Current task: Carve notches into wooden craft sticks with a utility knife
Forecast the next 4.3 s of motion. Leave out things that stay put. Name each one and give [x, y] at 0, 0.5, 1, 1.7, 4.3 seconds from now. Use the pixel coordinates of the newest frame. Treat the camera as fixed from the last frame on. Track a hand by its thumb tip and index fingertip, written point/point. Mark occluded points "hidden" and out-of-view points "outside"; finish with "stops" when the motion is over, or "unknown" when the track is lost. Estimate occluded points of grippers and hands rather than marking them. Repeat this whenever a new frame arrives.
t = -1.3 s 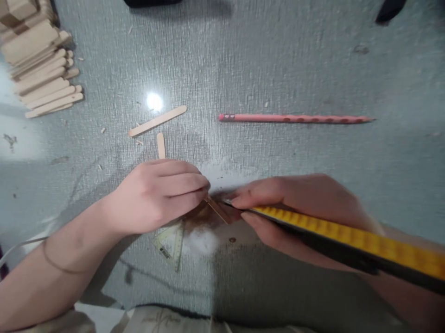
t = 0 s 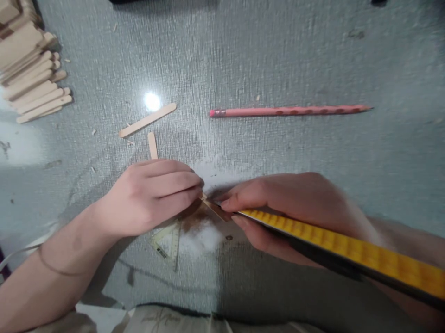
yellow utility knife: [332, 246] [331, 246] [336, 246] [319, 250] hidden
notched wooden craft stick: [207, 202] [207, 200] [207, 186] [208, 182] [208, 196]
left hand: [195, 199]/[200, 199] [196, 200]/[201, 198] [194, 191]/[202, 186] [196, 190]/[204, 184] [195, 183]/[198, 192]
right hand: [240, 214]/[230, 217] [240, 216]/[229, 217] [255, 211]/[247, 204] [244, 211]/[230, 206] unknown

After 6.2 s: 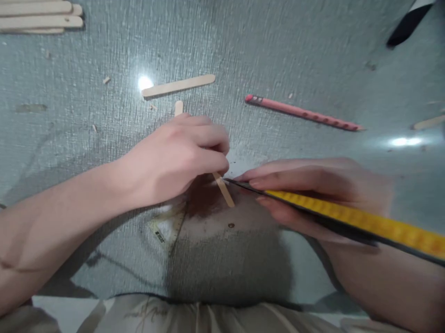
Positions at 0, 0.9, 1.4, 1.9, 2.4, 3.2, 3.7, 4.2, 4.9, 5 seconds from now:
yellow utility knife: hidden [329, 208] [330, 209] [403, 200] [337, 261] [344, 206] hidden hidden [424, 245] [413, 260]
notched wooden craft stick: [220, 181] [218, 188] [214, 188] [223, 193] [221, 199] [226, 196] [226, 196] [226, 196] [233, 174] [229, 172]
left hand: [215, 162]/[214, 178] [224, 168]/[218, 175] [223, 168]/[214, 181] [220, 185]/[219, 183] [220, 180]/[214, 178] [264, 129]/[252, 137] outside [287, 154]/[252, 138] [206, 168]/[210, 169] [206, 169]/[208, 170]

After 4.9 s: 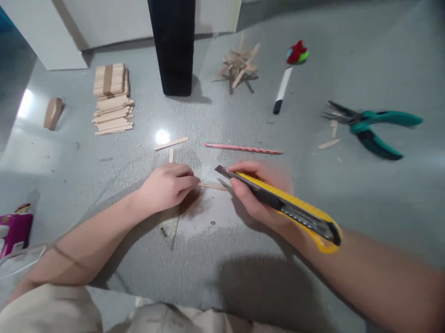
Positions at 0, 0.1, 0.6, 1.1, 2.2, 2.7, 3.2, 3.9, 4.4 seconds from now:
yellow utility knife: [278, 201] [277, 209] [268, 215] [243, 214] hidden [233, 209] [241, 210] [259, 193] [253, 201]
left hand: [193, 183]/[197, 184] [193, 183]/[196, 185] [198, 194]/[196, 194] [205, 208]/[206, 197] [204, 206]/[207, 193] [203, 204]/[207, 192] [202, 193]/[203, 184] [199, 186]/[202, 186] [195, 175]/[199, 183]
right hand: [234, 182]/[229, 177] [230, 186]/[227, 182] [226, 194]/[219, 192] [222, 203]/[210, 187] unknown

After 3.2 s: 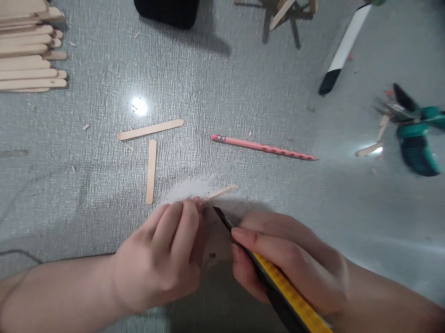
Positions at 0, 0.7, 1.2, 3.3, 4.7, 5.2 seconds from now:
yellow utility knife: [285, 294] [332, 271] [311, 280] [287, 271] hidden [275, 268]
notched wooden craft stick: [210, 197] [212, 199] [202, 205] [202, 205] [202, 206] [205, 206]
left hand: [198, 222]/[199, 206] [195, 213]/[198, 209] [189, 198]/[193, 203] [190, 190]/[194, 197] [189, 191]/[191, 203] [190, 192]/[195, 201]
right hand: [238, 241]/[223, 242] [249, 222]/[248, 212] [235, 229]/[224, 224] [228, 221]/[217, 218] unknown

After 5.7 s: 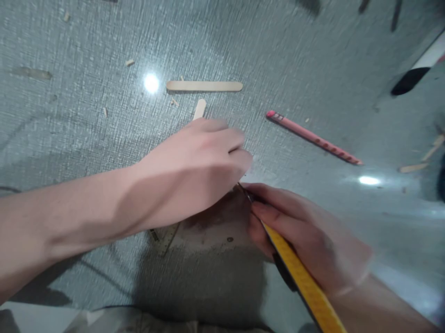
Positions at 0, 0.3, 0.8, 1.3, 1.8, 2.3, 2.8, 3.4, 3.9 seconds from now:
yellow utility knife: [296, 270] [275, 279] [292, 285] [396, 254] [385, 248] [381, 246] [382, 245] [384, 245] [393, 252]
notched wooden craft stick: [241, 184] [240, 182] [241, 180] [241, 191] stops
left hand: [237, 169]/[221, 182] [236, 169]/[221, 182] [229, 165]/[222, 177] [232, 166]/[227, 182] [236, 172]/[224, 184] stops
right hand: [250, 203]/[229, 204] [251, 210]/[229, 204] [256, 223]/[238, 215] [292, 213]/[296, 205] [275, 209]/[275, 198] [273, 206]/[270, 196] [275, 207]/[272, 198] [274, 207]/[274, 198] [279, 208]/[282, 198]

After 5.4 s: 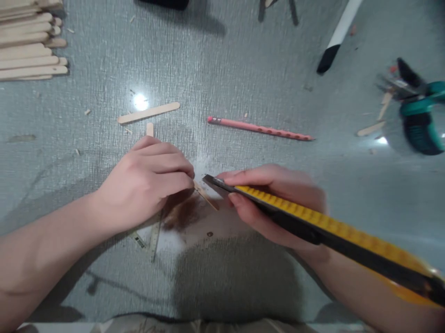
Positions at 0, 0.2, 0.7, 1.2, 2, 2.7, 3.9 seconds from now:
yellow utility knife: [309, 227] [315, 233] [280, 237] [251, 245] [261, 239] [321, 253] [286, 260]
notched wooden craft stick: [201, 191] [203, 191] [211, 199] [206, 206] [206, 190] stops
left hand: [187, 179]/[191, 189] [188, 183]/[191, 190] [200, 199]/[203, 193] [197, 196]/[195, 190] [189, 180]/[199, 175] [195, 191]/[191, 189] [190, 184]/[189, 187]
right hand: [228, 195]/[222, 190] [231, 201]/[228, 193] [224, 197]/[224, 193] [216, 206]/[219, 213] [217, 211]/[221, 205] [245, 212]/[240, 200] [229, 218]/[222, 221]

